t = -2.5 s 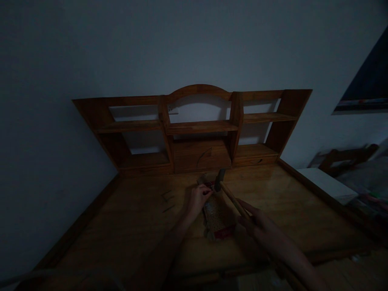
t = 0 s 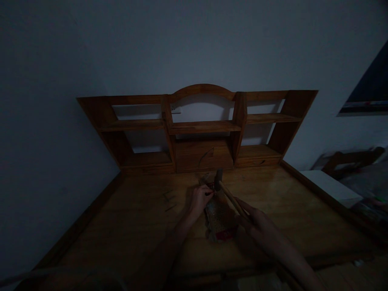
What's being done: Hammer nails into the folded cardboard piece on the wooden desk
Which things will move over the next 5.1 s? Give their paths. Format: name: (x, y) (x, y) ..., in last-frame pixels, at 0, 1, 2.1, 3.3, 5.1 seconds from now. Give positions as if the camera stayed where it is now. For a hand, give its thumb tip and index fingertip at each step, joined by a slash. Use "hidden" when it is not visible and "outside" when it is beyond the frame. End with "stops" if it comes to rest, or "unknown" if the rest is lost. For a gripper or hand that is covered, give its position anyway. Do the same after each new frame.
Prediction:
wooden-handled hammer: (233, 200) (233, 201) (232, 202) (232, 201) (275, 208)
right hand: (238, 214)/(232, 192) (237, 215)/(232, 193) (237, 215)/(230, 194) (237, 215)/(231, 193) (282, 221)/(278, 215)

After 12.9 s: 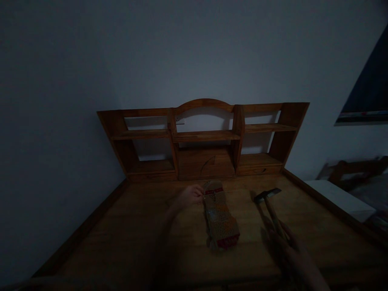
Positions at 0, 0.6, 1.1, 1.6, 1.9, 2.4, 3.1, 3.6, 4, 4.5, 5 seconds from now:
small metal nail: (203, 195) (214, 200) stops
left hand: (205, 200)/(203, 196) (216, 202)/(214, 201) (215, 202)/(215, 202) (214, 201)/(214, 201) (214, 201)/(214, 201) (215, 202)/(215, 202) stops

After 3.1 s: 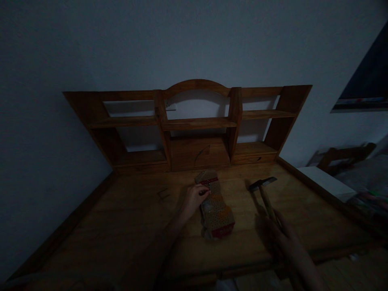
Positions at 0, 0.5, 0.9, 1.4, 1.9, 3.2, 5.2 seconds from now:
wooden-handled hammer: (268, 205) (268, 205) (268, 205) (268, 205) hidden (268, 205) (233, 211)

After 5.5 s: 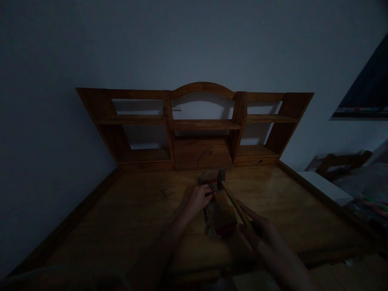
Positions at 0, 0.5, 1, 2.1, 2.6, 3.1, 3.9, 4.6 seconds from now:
right hand: (240, 222)/(237, 199) (239, 224)/(232, 200) (240, 224)/(232, 198) (239, 222)/(232, 198) (238, 223)/(231, 197) (238, 221)/(231, 196) (235, 224)/(228, 199) (236, 222)/(231, 198)

